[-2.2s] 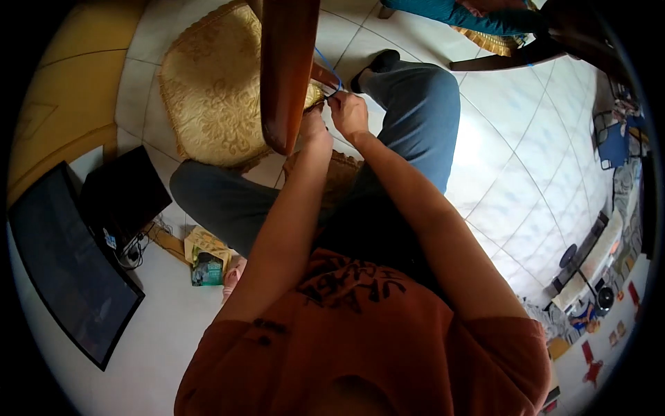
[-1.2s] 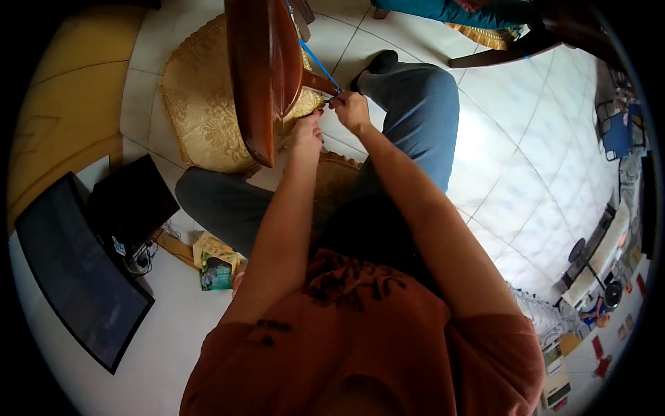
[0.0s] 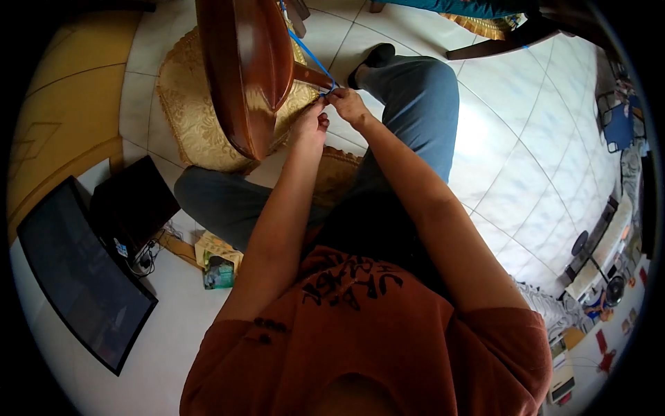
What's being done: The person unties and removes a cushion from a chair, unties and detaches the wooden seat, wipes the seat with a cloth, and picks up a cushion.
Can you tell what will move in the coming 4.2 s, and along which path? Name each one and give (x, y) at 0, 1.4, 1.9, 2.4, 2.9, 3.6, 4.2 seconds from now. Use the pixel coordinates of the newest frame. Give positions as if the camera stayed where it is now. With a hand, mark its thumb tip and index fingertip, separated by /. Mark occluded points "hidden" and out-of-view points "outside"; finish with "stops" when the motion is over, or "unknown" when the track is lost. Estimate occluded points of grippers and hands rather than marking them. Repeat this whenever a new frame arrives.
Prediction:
left hand: (320, 97)/(322, 99) (311, 100)/(311, 100) (311, 99)/(310, 96) (308, 105)/(309, 109) (315, 106)/(316, 105) (313, 94)/(321, 90) (317, 98)/(321, 89)

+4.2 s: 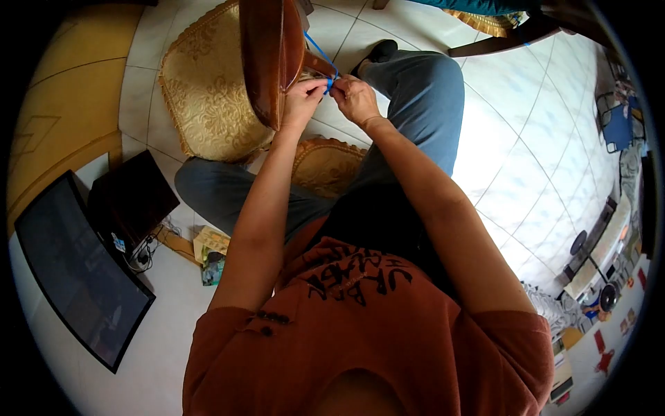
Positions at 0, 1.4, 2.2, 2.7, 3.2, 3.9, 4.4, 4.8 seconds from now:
left hand: (322, 89)/(326, 80) (326, 85)/(326, 81) (325, 86)/(328, 81) (323, 84)/(322, 79) (322, 83)/(322, 79) (322, 84)/(317, 80) (319, 90)/(315, 80) (312, 85)/(311, 82)

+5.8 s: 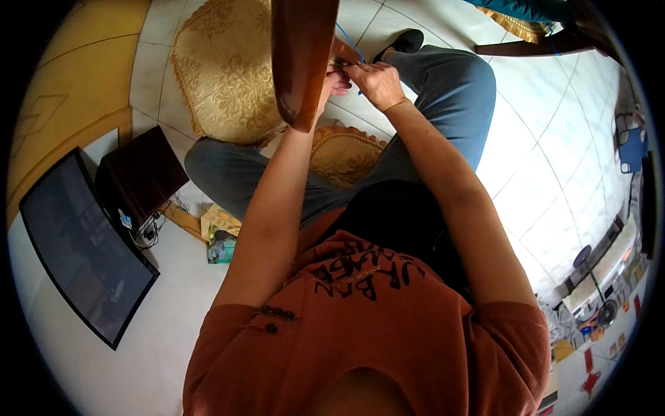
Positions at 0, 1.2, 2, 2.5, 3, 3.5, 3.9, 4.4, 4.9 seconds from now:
blue tie string: (357, 60) (349, 70) (351, 68) (349, 71) (348, 70) (352, 70) hidden hidden hidden
left hand: (340, 72)/(344, 72) (338, 71)/(333, 66) (341, 74)/(340, 68) (335, 66)/(333, 65) (327, 65)/(322, 62) (330, 92)/(318, 66) unknown
right hand: (357, 76)/(351, 70) (356, 76)/(359, 74) (353, 73)/(352, 77) (353, 79)/(354, 81) (361, 84)/(360, 82) (362, 57)/(363, 58) (302, 114)/(277, 94) (290, 87)/(278, 55) (330, 114)/(322, 99)

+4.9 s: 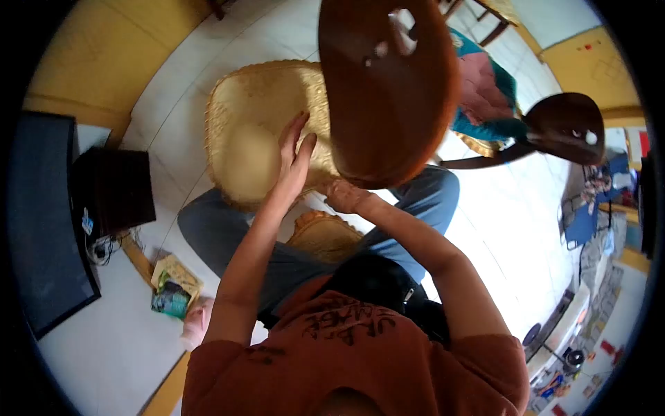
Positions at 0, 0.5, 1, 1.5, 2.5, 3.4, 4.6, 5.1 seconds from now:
wooden chair with gold cushion: (348, 114) (348, 114) (348, 114) (348, 114) (326, 85) (323, 94) (341, 96) (327, 89)
pink cloth: hidden outside outside outside (416, 55) (402, 66) (424, 83) (380, 16)
left hand: (320, 140)/(305, 116) (411, 158)/(404, 103) (404, 159)/(397, 110) (409, 160)/(395, 109) (400, 171)/(387, 121) (360, 194)/(357, 154) (350, 191)/(351, 153) (396, 205)/(364, 134)
right hand: (330, 197)/(325, 184) (473, 31)/(470, 11) outside outside (383, 96)/(377, 92) (404, 106)/(382, 107) (401, 143)/(391, 108) (400, 6)/(371, 3)

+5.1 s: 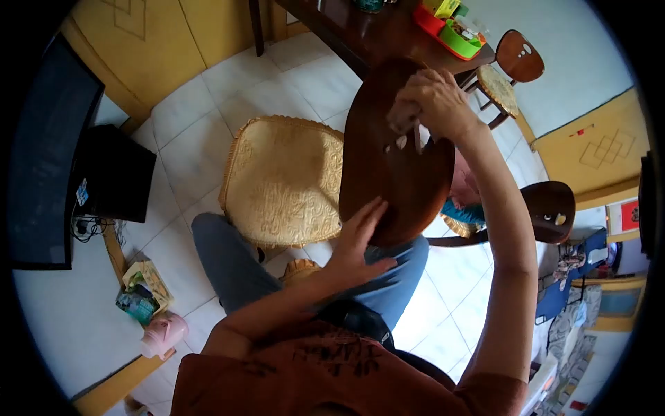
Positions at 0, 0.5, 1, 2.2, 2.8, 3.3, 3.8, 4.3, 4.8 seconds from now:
wooden chair with gold cushion: (362, 166) (369, 123) (364, 114) (248, 99) (172, 80) (246, 38) (232, 28) (236, 27) (235, 8)
pink cloth: (407, 114) (369, 64) (389, 48) stops
left hand: (392, 258)/(382, 205) (403, 244)/(416, 184) (409, 236)/(416, 174) (244, 223)/(242, 204) (114, 140)/(134, 143) (192, 64)/(199, 74) (208, 35)/(220, 39) (223, 29)/(228, 33) (209, 12)/(218, 21)
right hand: (426, 115)/(407, 107) (377, 45)/(367, 38) (400, 42)/(405, 26) (305, 32)/(304, 34) (261, 21)/(268, 25) (329, 14)/(337, 18) (272, 37)/(293, 43) (246, 46)/(269, 53) (229, 29)/(251, 34)

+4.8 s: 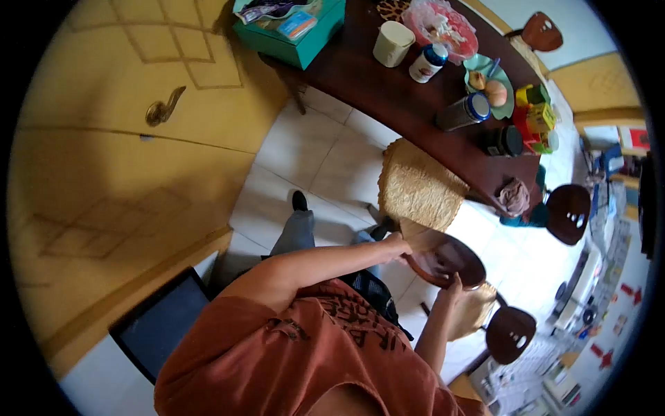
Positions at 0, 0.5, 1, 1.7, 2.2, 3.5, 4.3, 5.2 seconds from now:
wooden chair with gold cushion: (431, 237) (435, 237) (445, 244) (444, 242) (438, 240) (432, 242) (408, 231) (383, 232)
left hand: (412, 253)/(413, 245) (414, 250)/(412, 249) (413, 248)/(396, 246) (415, 245)/(394, 243) (407, 245)/(407, 243) (405, 240)/(404, 234) (360, 218)/(355, 213) (342, 221)/(336, 219)
right hand: (456, 274)/(472, 272) (457, 274)/(471, 280) (457, 278)/(467, 284) (454, 280)/(462, 286) (453, 276)/(462, 284) (468, 273)/(466, 268) (442, 272)/(443, 264) (428, 221)/(439, 215)

